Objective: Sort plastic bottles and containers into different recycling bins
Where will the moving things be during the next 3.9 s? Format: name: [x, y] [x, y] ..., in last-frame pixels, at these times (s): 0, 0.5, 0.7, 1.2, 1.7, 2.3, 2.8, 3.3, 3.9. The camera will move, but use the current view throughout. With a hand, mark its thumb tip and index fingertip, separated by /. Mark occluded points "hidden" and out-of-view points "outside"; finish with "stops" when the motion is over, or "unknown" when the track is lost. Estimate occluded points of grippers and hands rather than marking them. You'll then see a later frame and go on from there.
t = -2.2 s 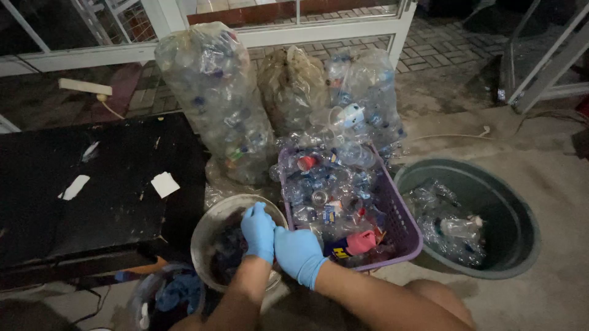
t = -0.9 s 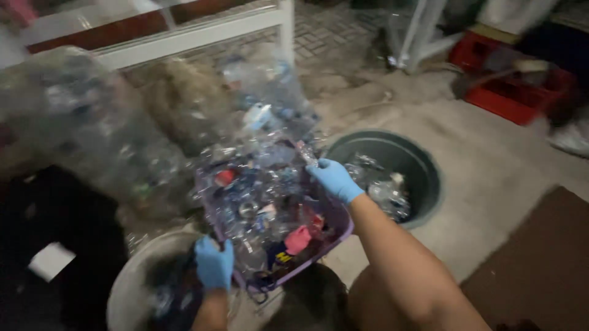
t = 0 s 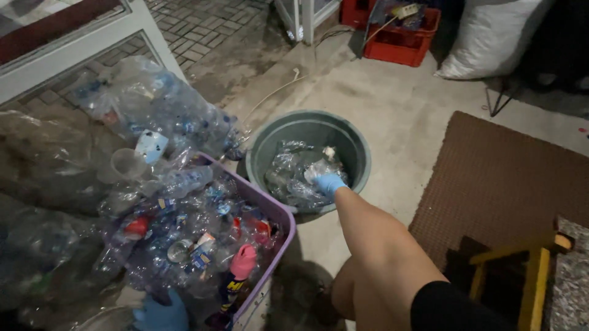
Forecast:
clear water bottle with blue neck: hidden hidden hidden hidden hidden hidden [126, 296] outside outside
left hand: [172, 289]/[146, 296] [175, 292]/[157, 300] [174, 289]/[157, 300] [171, 291]/[151, 301] [175, 287]/[155, 297] [157, 293]/[145, 298] outside/[81, 320] outside outside
right hand: [310, 176]/[313, 180] [310, 190]/[315, 187] [299, 187]/[306, 190] [242, 190]/[244, 181] [219, 219]/[213, 205] [217, 207]/[220, 209] [141, 296]/[132, 297] outside/[43, 330] [59, 314]/[41, 328]

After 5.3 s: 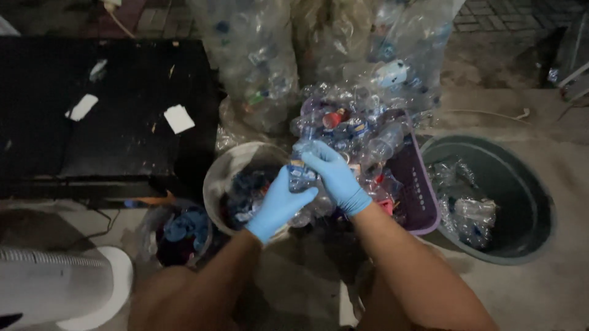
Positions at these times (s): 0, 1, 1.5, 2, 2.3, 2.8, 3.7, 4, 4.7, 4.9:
clear water bottle with blue neck: [307, 182] [311, 185] [305, 189] [282, 156] [277, 146] [279, 145] [274, 141] [273, 141] [276, 142] [278, 142]
dark-handled scissors: hidden hidden hidden [318, 212] [313, 212] [316, 208] [322, 170] [311, 180] stops
blue and yellow bottle label: [302, 170] [307, 164] [304, 165] [278, 136] [270, 129] [273, 127] [269, 125] [268, 126] [273, 130] [275, 129]
left hand: [321, 194]/[306, 173] [326, 210]/[320, 194] [303, 173]/[320, 184] [282, 149]/[289, 148] [275, 139]/[280, 138] [279, 137]/[285, 137] [280, 138]/[276, 130] [287, 141]/[278, 128] [295, 144]/[271, 127] [297, 145]/[275, 129]
right hand: [297, 155]/[298, 144] [299, 142]/[304, 141] [305, 143]/[309, 140] [322, 213]/[324, 201] [306, 226]/[318, 218] [323, 228]/[325, 220] [322, 178]/[313, 165] [314, 186]/[304, 180] [311, 188]/[301, 182] [309, 190]/[300, 182]

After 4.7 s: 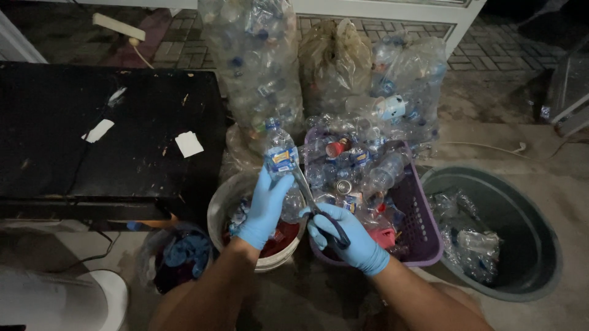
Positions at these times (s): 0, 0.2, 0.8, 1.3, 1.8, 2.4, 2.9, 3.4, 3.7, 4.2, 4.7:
clear water bottle with blue neck: [284, 171] [286, 171] [285, 172] [266, 165] [268, 169] [269, 171] [280, 172] [325, 210] stops
dark-handled scissors: [314, 209] [313, 209] [311, 214] [321, 217] [334, 227] [318, 240] [319, 244] [330, 260] stops
blue and yellow bottle label: [282, 159] [284, 159] [282, 160] [262, 154] [264, 156] [266, 158] [279, 161] [328, 192] [331, 195] [326, 192] [326, 194]
left hand: [303, 173]/[279, 157] [304, 175]/[284, 158] [300, 175]/[279, 159] [279, 164]/[269, 152] [283, 167]/[273, 157] [286, 169]/[276, 159] [299, 173]/[283, 159] [339, 209]/[328, 187] [327, 204]/[328, 188] [310, 191]/[309, 188] [323, 198]/[317, 190]
right hand: [316, 216]/[306, 210] [314, 218]/[305, 210] [308, 223]/[303, 219] [316, 228]/[319, 226] [338, 240]/[343, 232] [323, 247]/[330, 247] [327, 229]/[331, 224] [329, 185]/[328, 169] [329, 186]/[329, 177] [330, 185]/[329, 180] [332, 185]/[334, 171]

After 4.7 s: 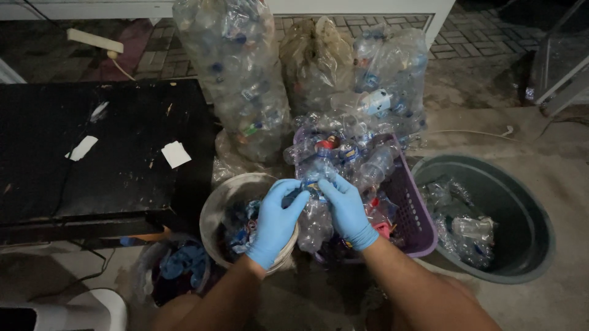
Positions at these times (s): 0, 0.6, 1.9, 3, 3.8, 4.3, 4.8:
clear water bottle with blue neck: [315, 204] [315, 207] [310, 198] [310, 202] [308, 192] stops
blue and yellow bottle label: [310, 188] [305, 189] [299, 186] [303, 184] [297, 184] [291, 179] [294, 183]
left hand: [307, 193]/[302, 186] [298, 188]/[297, 185] [297, 184]/[296, 180] [292, 182]/[292, 178] [290, 182]/[284, 180] [290, 181]/[288, 178] [298, 181]/[293, 176]
right hand: [315, 179]/[316, 165] [319, 177]/[317, 164] [303, 198]/[309, 177] [309, 191]/[313, 171] [301, 201]/[319, 168] [304, 200]/[319, 170] [311, 198]/[315, 170]

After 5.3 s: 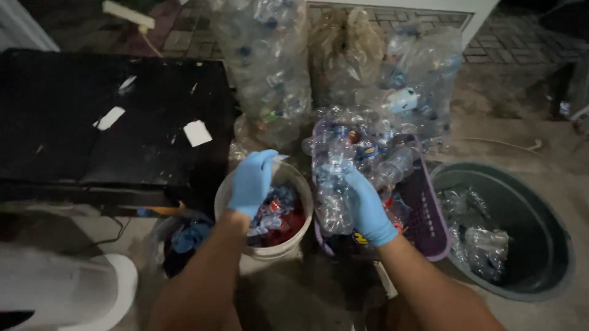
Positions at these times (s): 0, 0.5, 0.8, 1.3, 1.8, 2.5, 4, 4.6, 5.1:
clear water bottle with blue neck: [334, 187] [320, 185] [314, 190] [309, 198] [310, 211] [303, 190] [312, 191] [309, 183] [309, 186]
blue and yellow bottle label: [276, 159] [264, 199] hidden hidden hidden hidden hidden hidden hidden
left hand: [276, 162]/[278, 155] [266, 187]/[265, 176] [280, 153]/[291, 149] [298, 151]/[312, 143] [305, 168]/[316, 157] [314, 145]/[312, 147] [324, 159]/[322, 166] [307, 156]/[303, 163] [307, 159]/[307, 164]
right hand: [345, 173]/[338, 156] [327, 175]/[320, 160] [323, 177]/[313, 167] [335, 197]/[284, 205] [327, 231]/[289, 232] [297, 202]/[292, 203] [300, 209]/[302, 208] [302, 197]/[310, 194] [306, 199]/[308, 194]

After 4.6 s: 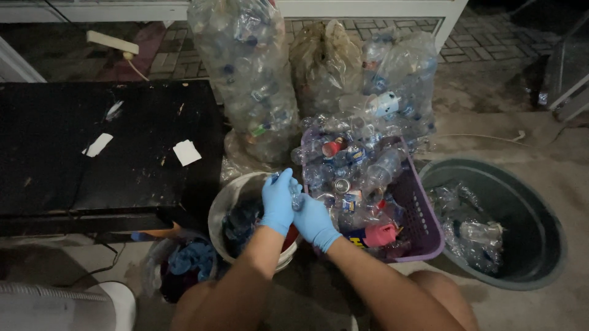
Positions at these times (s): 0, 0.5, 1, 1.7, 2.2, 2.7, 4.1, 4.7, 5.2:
clear water bottle with blue neck: [294, 196] [294, 199] [296, 199] [329, 168] [454, 172] [510, 235] [526, 240] [512, 227] [512, 227]
left hand: [289, 170]/[287, 177] [289, 172]/[290, 177] [290, 177]/[292, 183] [283, 155]/[283, 150] [308, 198]/[295, 193] [310, 195]/[304, 194] unknown
right hand: [289, 211]/[296, 207] [293, 212]/[295, 207] [295, 215]/[298, 209] [338, 191]/[337, 184] [455, 191]/[443, 189] [511, 241]/[503, 247] [478, 256]/[495, 234] [454, 242]/[471, 223] [482, 250]/[484, 235]

